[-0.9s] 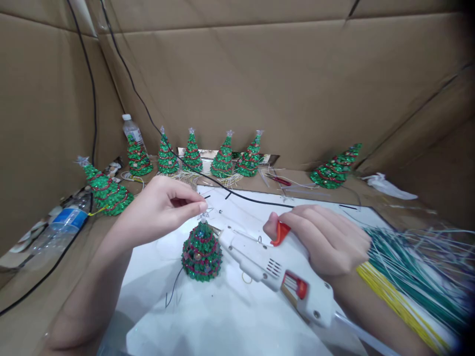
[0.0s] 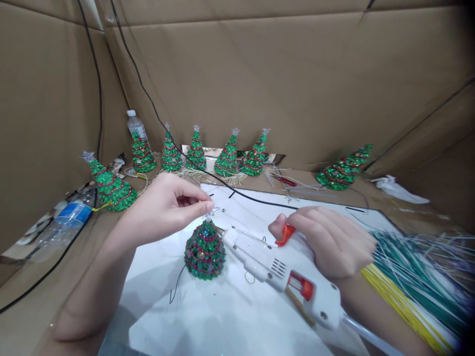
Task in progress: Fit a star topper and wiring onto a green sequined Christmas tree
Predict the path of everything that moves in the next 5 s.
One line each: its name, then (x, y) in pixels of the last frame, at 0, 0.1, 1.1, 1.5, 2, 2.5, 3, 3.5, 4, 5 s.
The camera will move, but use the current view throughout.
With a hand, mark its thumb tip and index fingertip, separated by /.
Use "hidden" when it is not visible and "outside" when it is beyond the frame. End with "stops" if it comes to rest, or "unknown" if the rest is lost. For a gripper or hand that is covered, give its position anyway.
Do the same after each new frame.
left hand: (212, 204)/(199, 220) (213, 204)/(199, 220) (213, 206)/(205, 220) (212, 206)/(207, 219) (212, 207)/(211, 218) (213, 208)/(210, 219) (213, 208)/(211, 221) (212, 208)/(211, 220) (209, 207)/(216, 214) (206, 206)/(215, 216)

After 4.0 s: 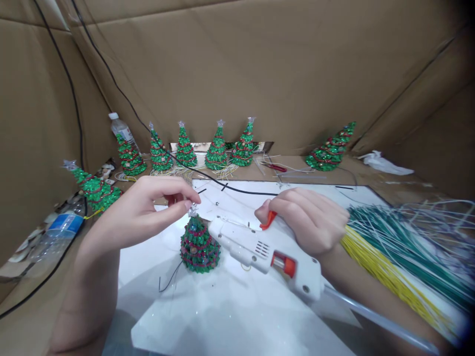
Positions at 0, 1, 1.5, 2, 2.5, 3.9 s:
left hand: (189, 202)/(198, 209) (186, 201)/(197, 210) (185, 201)/(198, 210) (186, 201)/(198, 212) (186, 201)/(199, 216) (186, 204)/(198, 219)

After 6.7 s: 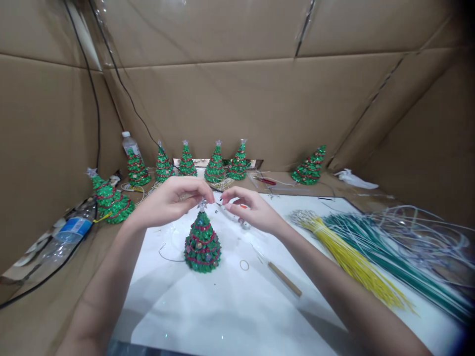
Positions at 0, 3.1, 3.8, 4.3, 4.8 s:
white hot glue gun: (239, 215) hidden (242, 218) (289, 198) (272, 207)
green sequined Christmas tree: (203, 244) (200, 243) (200, 236) (197, 221) (194, 217)
left hand: (205, 196)/(211, 206) (204, 204)/(205, 204) (202, 199)/(204, 203) (199, 191)/(204, 198) (198, 191)/(204, 196)
right hand: (225, 204)/(222, 201) (202, 204)/(210, 211) (256, 214)/(239, 213) (263, 195)/(273, 194) (255, 192)/(255, 196)

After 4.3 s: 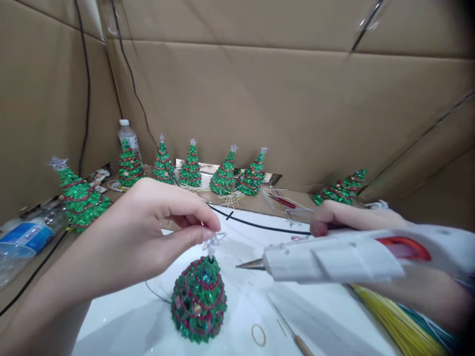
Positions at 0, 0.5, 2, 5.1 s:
white hot glue gun: (364, 257) (326, 264) (280, 230) (251, 259)
clear star topper: (213, 243) (213, 244) (214, 251) (215, 257)
green sequined Christmas tree: (199, 300) (195, 287) (196, 298) (202, 312)
left hand: (209, 225)/(216, 242) (206, 225)/(218, 240) (210, 236)/(220, 257) unknown
right hand: (312, 242)/(332, 245) (299, 235)/(301, 243) (288, 228)/(292, 230) (214, 268)/(226, 275)

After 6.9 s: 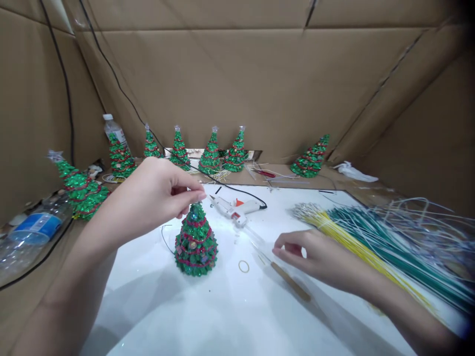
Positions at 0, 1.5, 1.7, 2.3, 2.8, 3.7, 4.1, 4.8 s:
wooden-handled awl: (286, 278) (287, 225) (284, 250) (276, 248) (274, 235) (264, 194) (257, 190) (266, 214)
green sequined Christmas tree: (196, 242) (185, 246) (188, 245) (190, 243) stops
left hand: (200, 193)/(196, 209) (198, 197)/(190, 207) (200, 197)/(190, 207) (202, 197)/(188, 206) (202, 197)/(188, 204) (205, 197)/(185, 204) stops
right hand: (274, 248)/(279, 259) (255, 208)/(261, 222) (249, 229)/(251, 244) (241, 231)/(252, 249) (243, 207)/(259, 235) (247, 180)/(266, 197) (244, 179)/(263, 195) (249, 198)/(267, 222)

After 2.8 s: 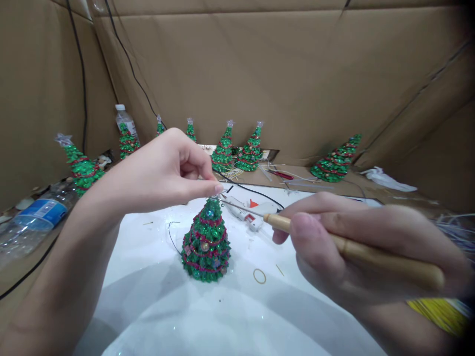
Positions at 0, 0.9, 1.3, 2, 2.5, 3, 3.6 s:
wooden-handled awl: (338, 244) (310, 188) (296, 184) (322, 215) (320, 226) (320, 233) (290, 191)
right hand: (283, 203)/(302, 243) (284, 171)/(311, 194) (278, 170)/(303, 191) (291, 191)/(317, 226) (290, 201)/(311, 241) (273, 204)/(307, 247) (270, 177)/(294, 198)

